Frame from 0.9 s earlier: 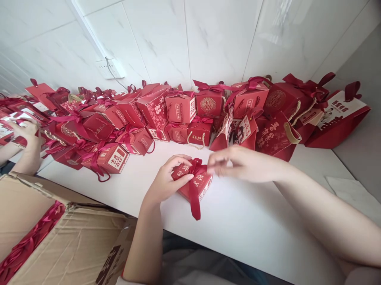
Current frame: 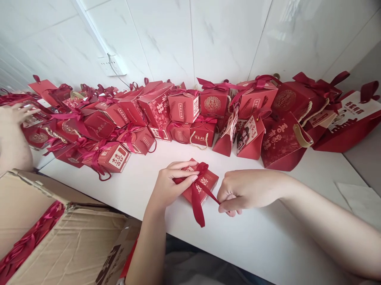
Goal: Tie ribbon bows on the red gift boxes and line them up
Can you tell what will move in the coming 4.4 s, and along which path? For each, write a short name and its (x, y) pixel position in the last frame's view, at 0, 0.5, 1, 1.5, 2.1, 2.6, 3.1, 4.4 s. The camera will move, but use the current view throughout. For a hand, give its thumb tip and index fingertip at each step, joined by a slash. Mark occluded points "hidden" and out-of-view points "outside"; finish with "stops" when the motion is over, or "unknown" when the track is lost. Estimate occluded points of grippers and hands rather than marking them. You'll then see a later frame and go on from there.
red gift box with ribbon bow: (198, 184) (179, 190) (183, 173) (189, 178) (192, 165) (196, 175) (193, 175) (203, 175)
left hand: (195, 177)/(200, 173) (182, 183)/(193, 180) (167, 164)/(167, 175) (188, 197)/(196, 208) (175, 174)/(179, 185) (172, 181)/(172, 195) (176, 176)/(178, 187) (205, 163)/(200, 161)
right hand: (222, 213)/(237, 222) (217, 218)/(213, 223) (199, 177)/(191, 173) (198, 172)/(188, 162) (206, 158)/(198, 154) (210, 162)/(200, 162) (209, 173)/(206, 174) (234, 175)/(212, 157)

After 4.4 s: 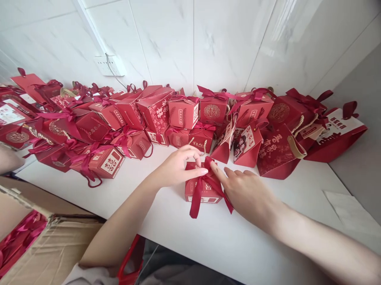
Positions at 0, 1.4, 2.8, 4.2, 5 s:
red gift box with ribbon bow: (203, 184) (200, 177) stops
left hand: (207, 171)/(201, 169) (196, 173)/(197, 165) (174, 190)/(182, 189) (206, 166)/(204, 162) (204, 177)/(199, 172)
right hand: (234, 184)/(212, 164) (221, 173)/(227, 181) (205, 169)/(202, 173) (215, 153)/(219, 161) (211, 172)/(224, 176)

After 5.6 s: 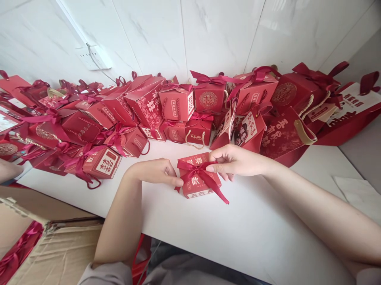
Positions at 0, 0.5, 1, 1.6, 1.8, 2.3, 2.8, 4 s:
left hand: (183, 186)/(175, 192) (188, 169)/(180, 178) (187, 175)/(181, 183) (190, 176)/(184, 187) (190, 179)/(186, 189) (188, 191)/(185, 192) (189, 193)/(182, 193) (184, 199)/(184, 195)
right hand: (207, 170)/(219, 174) (209, 165)/(222, 174) (211, 164)/(225, 173) (211, 164)/(223, 177) (212, 166)/(224, 179) (213, 162)/(224, 171) (214, 164)/(227, 170) (215, 156)/(223, 167)

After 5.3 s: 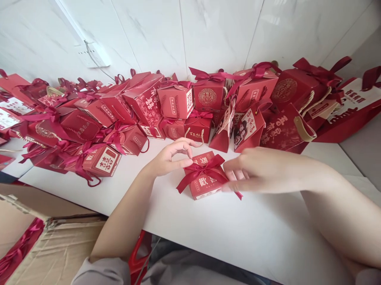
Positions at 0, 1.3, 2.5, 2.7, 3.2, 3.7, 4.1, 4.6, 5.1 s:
red gift box with ribbon bow: (204, 175) (206, 175) (206, 175) (205, 175) (205, 175) (207, 177) (196, 172) stops
left hand: (192, 161)/(190, 160) (191, 170)/(190, 165) (195, 166)/(186, 173) (197, 165)/(186, 172) (197, 162)/(185, 170) (197, 167)/(188, 174) (191, 155)/(180, 162) (195, 155)/(181, 162) (196, 160)/(181, 163)
right hand: (224, 185)/(243, 183) (221, 172)/(239, 181) (220, 172)/(238, 183) (221, 173)/(239, 183) (232, 176)/(233, 187) (234, 193)/(252, 195) (222, 187)/(239, 194) (222, 192)/(236, 201) (242, 202)/(255, 205)

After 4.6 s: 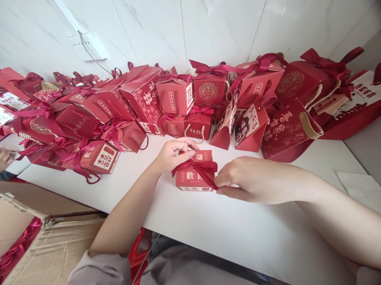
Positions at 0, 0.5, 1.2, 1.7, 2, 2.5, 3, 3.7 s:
left hand: (194, 153)/(181, 159) (196, 157)/(181, 160) (198, 168)/(181, 161) (195, 173)/(179, 163) (190, 157)/(179, 163) (188, 159)/(177, 163) (190, 154)/(187, 151) (184, 171)/(168, 177)
right hand: (223, 190)/(237, 200) (243, 201)/(256, 204) (207, 160)/(217, 169) (205, 155)/(215, 160) (209, 159)/(215, 168) (208, 160)/(217, 169) (208, 151)/(216, 163) (207, 155)/(221, 161)

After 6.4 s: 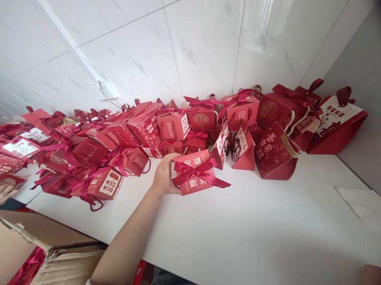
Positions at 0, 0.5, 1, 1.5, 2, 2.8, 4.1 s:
red gift box with ribbon bow: (194, 172) (190, 168) (185, 170) (193, 168) (193, 172) (190, 179) (192, 171)
left hand: (189, 186)/(180, 157) (186, 188)/(171, 156) (173, 174)/(181, 157) (178, 162)/(191, 162) (180, 172)/(189, 164) (164, 164)/(185, 166) (186, 169)/(185, 151)

